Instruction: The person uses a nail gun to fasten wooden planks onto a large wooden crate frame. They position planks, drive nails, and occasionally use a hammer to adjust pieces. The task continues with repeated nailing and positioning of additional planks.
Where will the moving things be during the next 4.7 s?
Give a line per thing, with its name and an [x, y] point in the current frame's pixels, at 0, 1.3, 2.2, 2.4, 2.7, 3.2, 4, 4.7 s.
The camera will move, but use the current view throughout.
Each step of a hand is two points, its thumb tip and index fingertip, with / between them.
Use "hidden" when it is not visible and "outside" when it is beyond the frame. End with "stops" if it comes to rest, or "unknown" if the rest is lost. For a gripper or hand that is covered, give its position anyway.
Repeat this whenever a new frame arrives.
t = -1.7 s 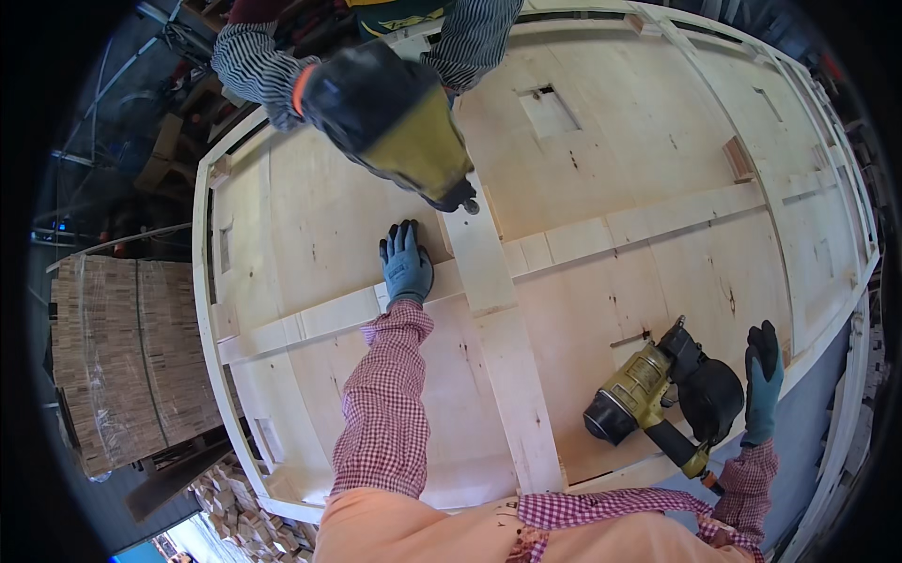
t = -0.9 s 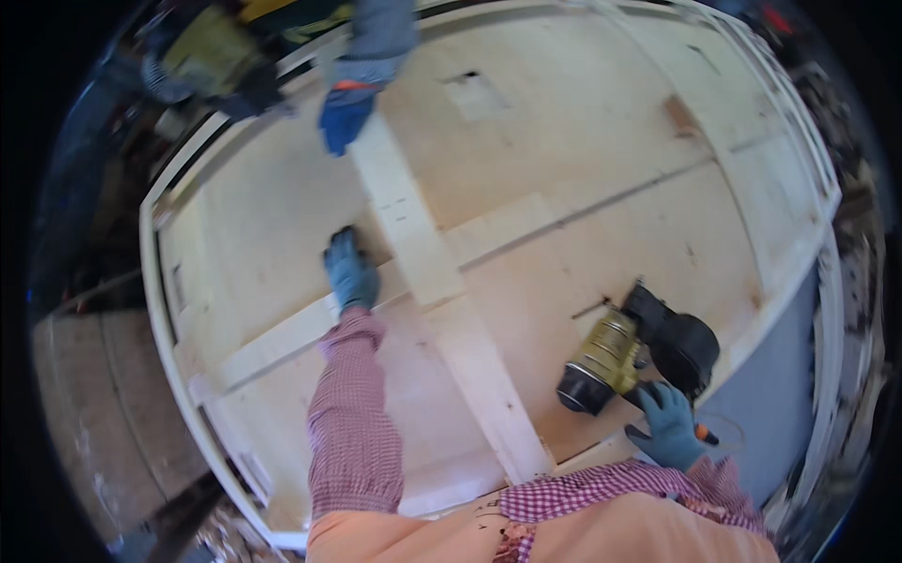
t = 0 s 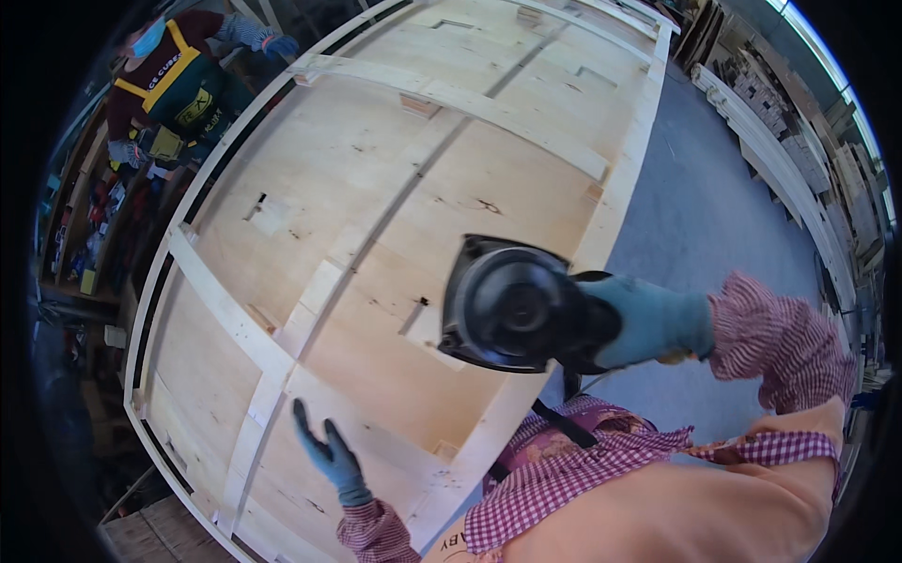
yellow and black coil nail gun: [519, 310] [675, 152] [668, 145] [667, 137] [670, 138] [668, 147] stops
wooden cross plank: [458, 99] [458, 99] [458, 99] [458, 99] [458, 99] [462, 146] [478, 135] [505, 133]
left hand: [327, 423]/[297, 406] [610, 221]/[577, 202] [607, 220]/[574, 209] [607, 221]/[573, 210] [609, 219]/[573, 202] [561, 182]/[547, 201] [564, 173]/[562, 186] [569, 183]/[532, 192]
right hand: [592, 359]/[556, 319] [710, 170]/[687, 161] [700, 158]/[689, 157] [699, 153]/[690, 154] [700, 154]/[687, 151] [696, 162]/[692, 165] [702, 171]/[683, 166] [703, 168]/[687, 166]

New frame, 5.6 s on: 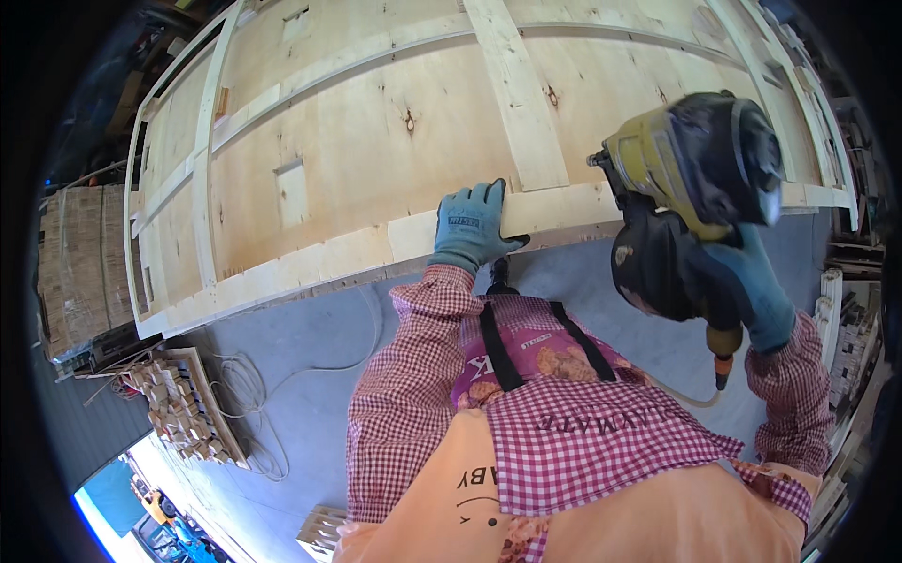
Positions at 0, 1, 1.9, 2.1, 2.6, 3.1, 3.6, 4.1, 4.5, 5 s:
yellow and black coil nail gun: [684, 204] [660, 183] [655, 225] [650, 234] [689, 192] [667, 178] [656, 170] [662, 169] [682, 189] [683, 224]
left hand: [521, 240]/[496, 180] [525, 241]/[503, 185] [524, 238]/[504, 181] [527, 243]/[508, 187] [532, 248]/[501, 165] [527, 224]/[489, 161] [495, 200]/[472, 159] [485, 199]/[464, 156] [498, 179]/[465, 151] [545, 182]/[540, 167]
right hand: [698, 245]/[693, 218] [670, 232]/[665, 217] [676, 290]/[662, 260] [667, 298]/[662, 270] [703, 264]/[692, 244] [689, 242]/[679, 212] [678, 230]/[671, 218] [684, 228]/[670, 208] [702, 250]/[693, 235] [704, 274]/[697, 259]

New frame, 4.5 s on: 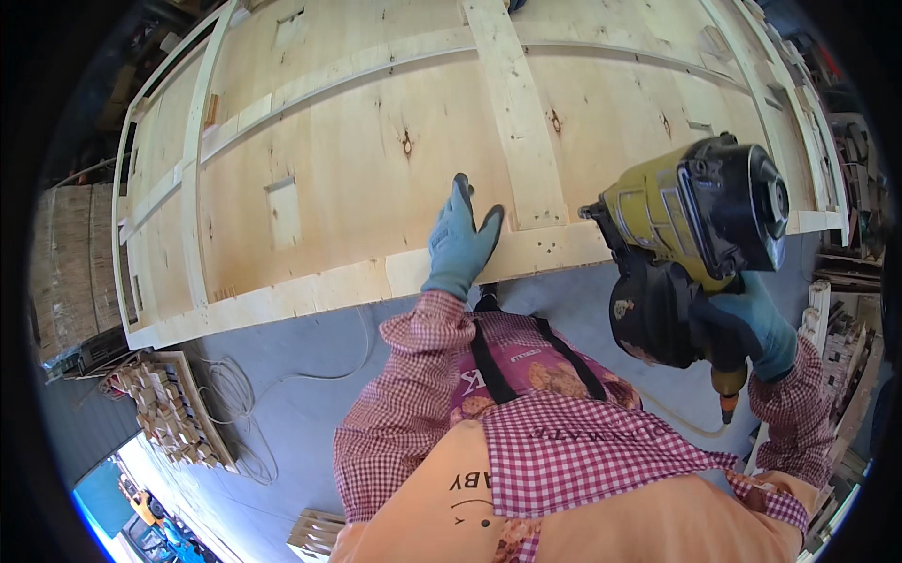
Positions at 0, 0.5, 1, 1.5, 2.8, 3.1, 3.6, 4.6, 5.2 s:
yellow and black coil nail gun: [684, 239] [685, 260] [687, 223] [675, 158] [619, 161] stops
small wooden spacer block: hidden outside outside outside outside outside outside [504, 3] [510, 11]
left hand: [495, 212]/[461, 180] [543, 215]/[536, 196] [461, 85]/[447, 51] [473, 68]/[452, 32] [448, 77]/[439, 37] [444, 79]/[436, 39] [448, 85]/[440, 42] [474, 69]/[454, 37] unknown
right hand: [699, 307]/[690, 289] [696, 321]/[690, 304] [701, 301]/[694, 287] [692, 202]/[686, 172] [608, 64]/[613, 47] [613, 68]/[611, 46] [615, 69]/[615, 49] [511, 30]/outside outside

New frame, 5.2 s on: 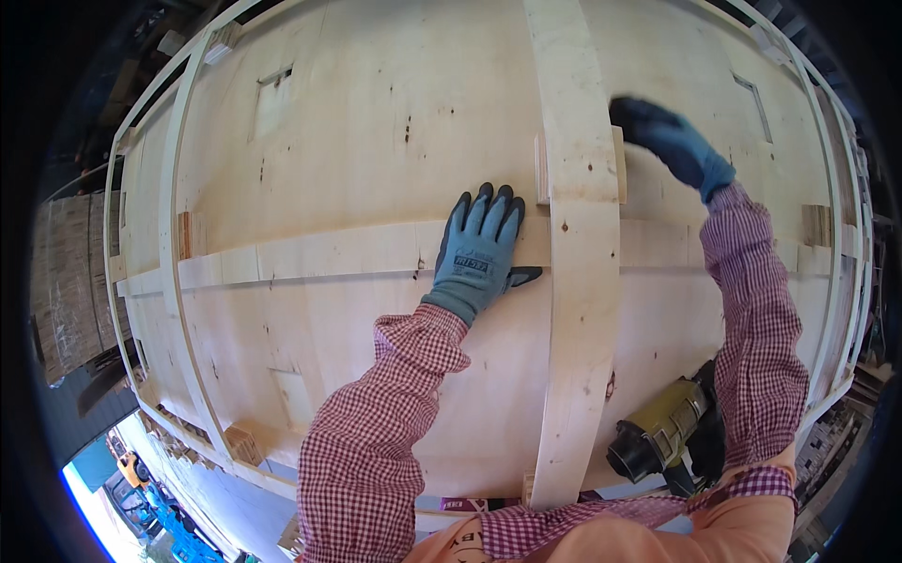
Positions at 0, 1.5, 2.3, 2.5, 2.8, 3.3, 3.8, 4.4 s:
small wooden spacer block: [615, 166] [540, 171] stops
right hand: [633, 133]/[611, 105] [604, 143]/[584, 128] [633, 138]/[596, 125] [616, 146]/[592, 135] [619, 144]/[587, 133] [604, 159]/[596, 141] [612, 144]/[586, 138] [741, 320]/[734, 283]

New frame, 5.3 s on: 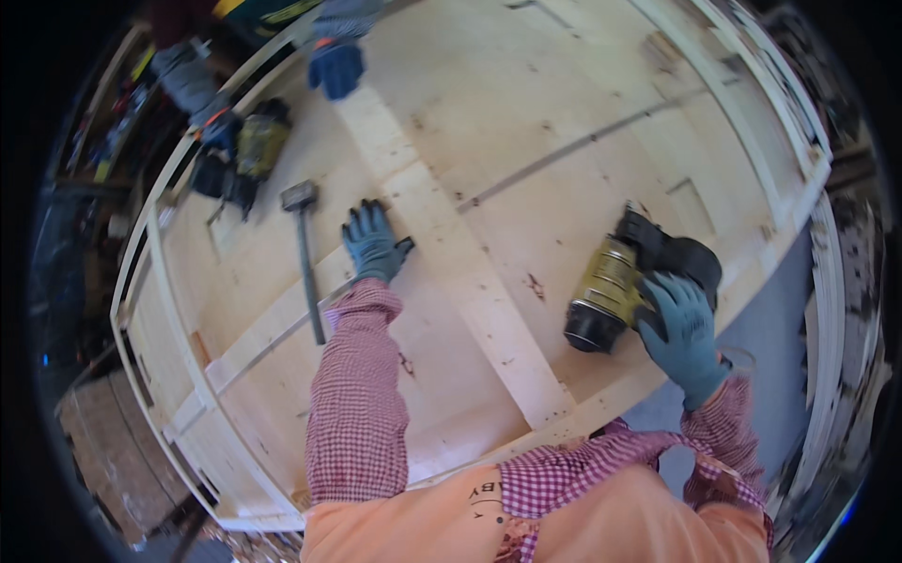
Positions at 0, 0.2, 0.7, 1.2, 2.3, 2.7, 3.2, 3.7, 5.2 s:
yellow and black coil nail gun: [634, 279] [634, 279] [634, 279] [634, 279] [631, 274] [631, 273] [655, 262] [718, 387] [692, 243]
left hand: [404, 245]/[372, 202] [387, 257]/[354, 219] [391, 252]/[358, 214] [393, 254]/[358, 223] [357, 303]/[344, 275] [358, 305]/[342, 276] [350, 295]/[339, 269] [403, 346]/[388, 322] [370, 352]/[327, 350]
right hand: [645, 320]/[650, 284] [633, 329]/[623, 275] [601, 427]/[593, 383] [665, 350]/[670, 319] [641, 332]/[654, 286] [635, 327]/[644, 279] [682, 302]/[672, 262] [731, 454]/[725, 432] [719, 272]/[709, 228]

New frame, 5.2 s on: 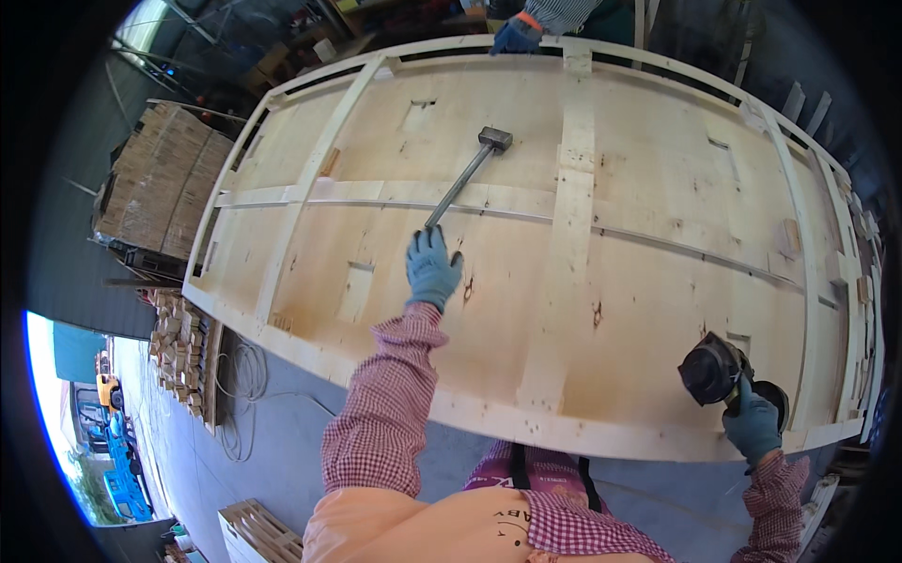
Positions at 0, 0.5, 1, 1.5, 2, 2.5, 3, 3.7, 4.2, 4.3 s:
yellow and black coil nail gun: [726, 377] [709, 384] [699, 386] stops
metal-handled sledge hammer: [465, 176] [472, 163] [482, 208] [605, 485] [626, 482] [624, 480] [576, 462] [607, 435] [586, 428] [596, 431]
left hand: [462, 257]/[439, 228] [456, 199]/[449, 198] [494, 303]/[494, 287] [480, 440]/[479, 424] [436, 346]/[425, 347] [436, 345]/[426, 345] [436, 345]/[427, 343] [434, 341]/[426, 338] stops
right hand: [731, 415]/[745, 374] [690, 427]/[716, 387] [642, 354]/[659, 309] [588, 493]/[578, 486] [579, 490]/[572, 478] [591, 493]/[583, 477] [566, 484]/[559, 479] [599, 469]/[586, 475] [584, 470]/[571, 476] [579, 475]/[568, 476]

